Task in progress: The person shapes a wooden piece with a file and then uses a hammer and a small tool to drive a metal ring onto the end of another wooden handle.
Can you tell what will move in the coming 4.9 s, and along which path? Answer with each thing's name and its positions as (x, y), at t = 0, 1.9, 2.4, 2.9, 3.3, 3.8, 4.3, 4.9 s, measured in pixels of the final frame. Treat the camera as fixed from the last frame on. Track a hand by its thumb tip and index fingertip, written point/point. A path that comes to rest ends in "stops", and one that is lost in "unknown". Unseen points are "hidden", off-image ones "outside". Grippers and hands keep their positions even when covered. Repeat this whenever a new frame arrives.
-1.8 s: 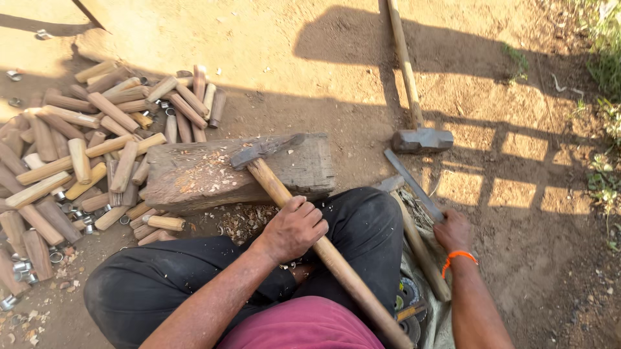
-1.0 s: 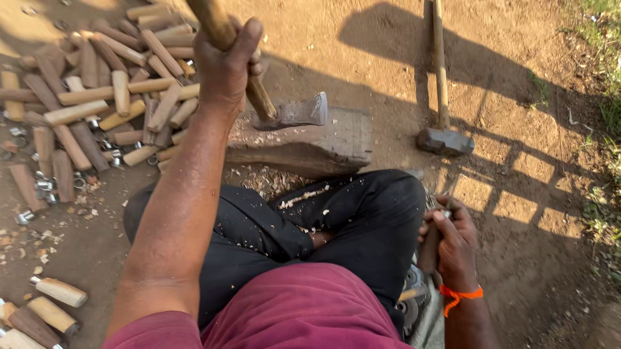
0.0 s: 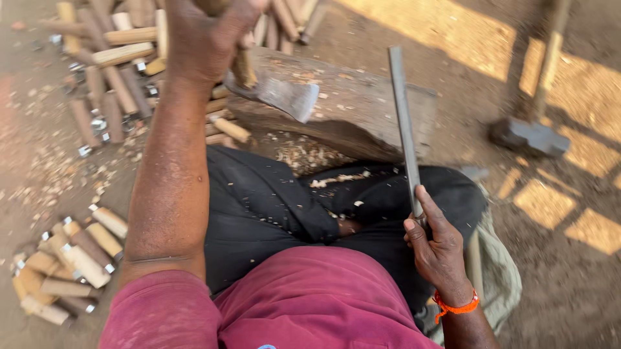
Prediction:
adze hammer with long wooden handle: (236, 53) hidden hidden (174, 72) (160, 59) (153, 61) (150, 60) (142, 53)
flat metal file with wooden grip: (409, 160) (233, 120) (231, 113) (226, 108) (235, 120) (237, 113) (233, 91) (219, 71)
right hand: (408, 222)/(421, 187) (259, 159)/(237, 130) (260, 156)/(241, 126) (254, 146)/(237, 117) (263, 158)/(244, 130) (260, 149)/(249, 124) (262, 132)/(251, 107) (248, 107)/(235, 82)

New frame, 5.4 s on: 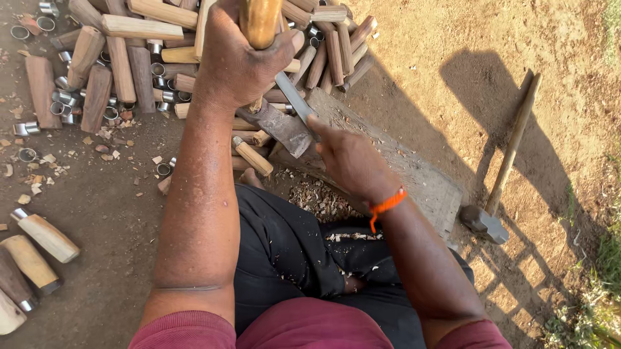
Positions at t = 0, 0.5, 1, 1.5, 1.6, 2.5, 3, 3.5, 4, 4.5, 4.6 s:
adze hammer with long wooden handle: (257, 66) (258, 64) (258, 60) (257, 65) (261, 69) (256, 57) (193, 127) (296, 120) (310, 132) (293, 124) (286, 119)
flat metal file with wooden grip: (299, 102) (303, 112) (302, 136) (300, 158) (306, 148) (306, 150) (409, 188) (436, 209) (411, 182) (396, 188) (389, 200)
left hand: (292, 37)/(279, 35) (301, 38)/(283, 34) (296, 33)/(278, 20) (294, 37)/(277, 32) (297, 41)/(279, 31) (292, 36)/(279, 18) (195, 88)/(191, 100) (312, 99)/(312, 116) (345, 157)/(331, 163) (398, 121)/(399, 132) (399, 122)/(400, 135)
right hand: (320, 152)/(314, 121) (326, 171)/(319, 139) (319, 191)/(315, 159) (322, 206)/(316, 173) (326, 196)/(321, 165) (323, 197)/(320, 166) (393, 236)/(403, 199) (399, 240)/(433, 211) (372, 234)/(413, 205) (381, 249)/(397, 221) (380, 261)/(393, 231)

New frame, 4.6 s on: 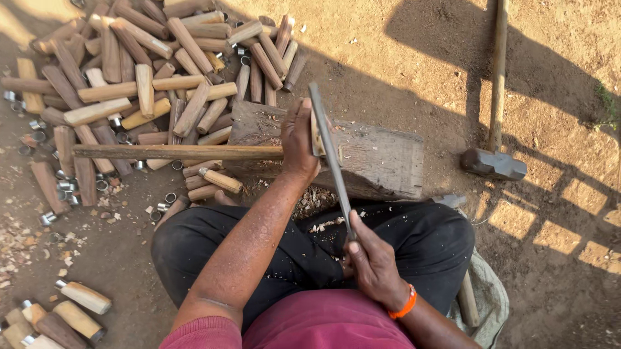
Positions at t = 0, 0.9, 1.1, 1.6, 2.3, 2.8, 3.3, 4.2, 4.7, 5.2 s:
adze hammer with long wooden handle: (199, 152) (185, 146) (192, 147) (202, 151) (209, 147) (209, 145) (213, 146) (217, 146) (221, 145) (218, 150)
flat metal file with wooden grip: (338, 181) (310, 147) (310, 133) (310, 111) (325, 168) (323, 159) (326, 142) (336, 144) (332, 131) (324, 129)
left hand: (309, 107)/(321, 117) (306, 110)/(316, 119) (308, 113)/(317, 125) (311, 116)/(321, 127) (312, 112)/(320, 125) (316, 117)/(321, 125) (309, 115)/(320, 128) (309, 120)/(320, 132) (307, 117)/(320, 125) (307, 118)/(318, 124)
right hand: (351, 243)/(352, 210) (322, 211)/(325, 174) (325, 199)/(327, 164) (326, 190)/(330, 155) (331, 221)/(335, 184) (338, 224)/(343, 187) (340, 206)/(343, 166) (347, 209)/(351, 168) (345, 197)/(346, 158) (336, 199)/(339, 161)

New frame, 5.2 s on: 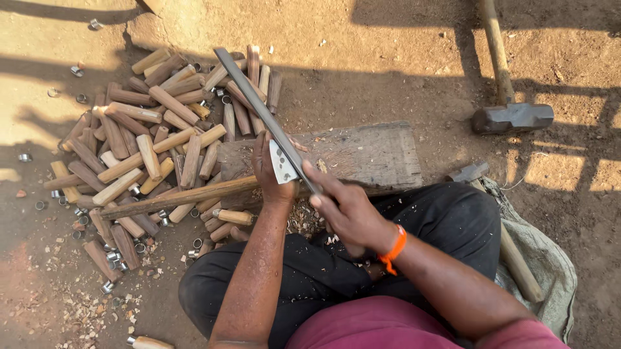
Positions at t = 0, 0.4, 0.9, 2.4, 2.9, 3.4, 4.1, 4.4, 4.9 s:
adze hammer with long wooden handle: (192, 196) (193, 196) (196, 198) (191, 189) (186, 171) (143, 196) (153, 200) (159, 197) (159, 198)
flat metal file with wooden grip: (283, 142) (279, 154) (279, 134) (313, 171) (381, 190) (375, 181) (292, 218) (289, 232) (239, 192)
left hand: (267, 137)/(283, 137) (268, 139)/(283, 142) (269, 138)/(284, 138) (191, 172)/(181, 171) (202, 154)/(210, 160) (113, 158)/(111, 163) (140, 168)/(144, 169) (154, 162)/(142, 161) (151, 161)/(150, 163)
right hand: (318, 207)/(309, 169) (311, 213)/(304, 174) (318, 199)/(310, 163) (324, 222)/(328, 170) (380, 219)/(384, 184) (380, 226)/(388, 182) (329, 256)/(309, 226) (328, 273)/(308, 244) (280, 226)/(258, 201)

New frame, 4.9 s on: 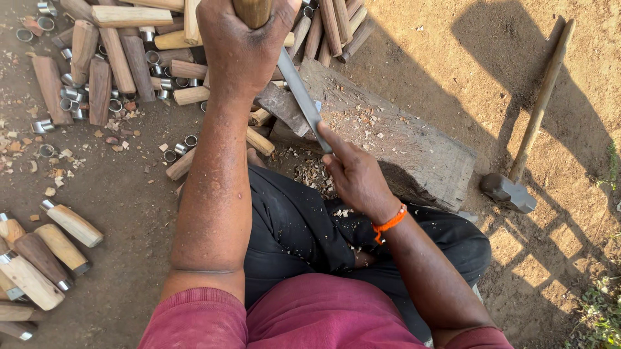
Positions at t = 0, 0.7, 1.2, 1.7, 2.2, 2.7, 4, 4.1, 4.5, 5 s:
adze hammer with long wooden handle: (250, 53) (242, 56) (245, 59) (231, 56) (238, 59) (238, 56) (223, 32) (224, 35) (235, 52) (535, 194)
flat metal file with wooden grip: (309, 109) (306, 153) (308, 147) (337, 153) (318, 137) (327, 137) (476, 129) (511, 169) (463, 273) (450, 257)
left hand: (289, 5)/(271, 5) (277, 1)/(263, 7) (275, 3)/(264, 12) outside outside outside outside (243, 1)/outside (259, 33)/outside (509, 174)/(498, 173)
right hand: (327, 167)/(324, 130) (318, 202)/(318, 167) (325, 195)/(323, 162) (336, 184)/(336, 149) (304, 183)/(317, 136) (312, 171)/(324, 122) (455, 191)/(497, 158) (482, 220)/(523, 197) (455, 292)/(474, 279) outside

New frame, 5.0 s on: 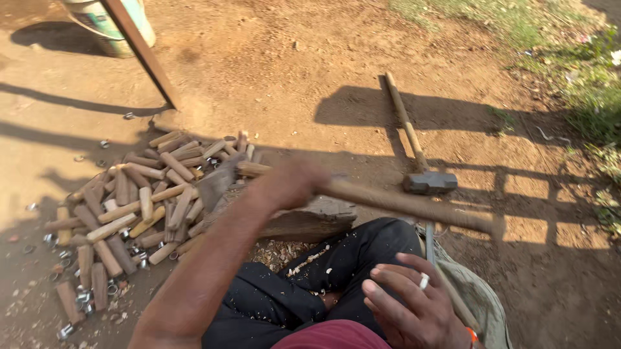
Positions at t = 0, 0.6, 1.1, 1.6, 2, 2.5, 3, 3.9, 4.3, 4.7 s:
adze hammer with long wooden handle: (344, 191) (345, 252) (338, 251) (340, 251) (341, 252) (342, 252) (343, 254) (350, 241) (352, 244) (357, 226)
left hand: (316, 191)/(312, 194) (334, 257)/(345, 238) (313, 187)/(277, 171) (311, 168)/(295, 170) (312, 169)/(296, 171) (312, 171)/(297, 171) (310, 172)/(295, 168) (159, 183)/(149, 181) (164, 232)/(156, 228) (122, 219)/(113, 219)
right hand: (374, 294)/(377, 276) (375, 319)/(374, 274) (373, 317)/(372, 278) (378, 317)/(372, 282) (378, 319)/(371, 281) (379, 325)/(373, 285) (378, 324)/(370, 287) (371, 307)/(377, 258) (349, 278)/(365, 248) (356, 259)/(369, 236)

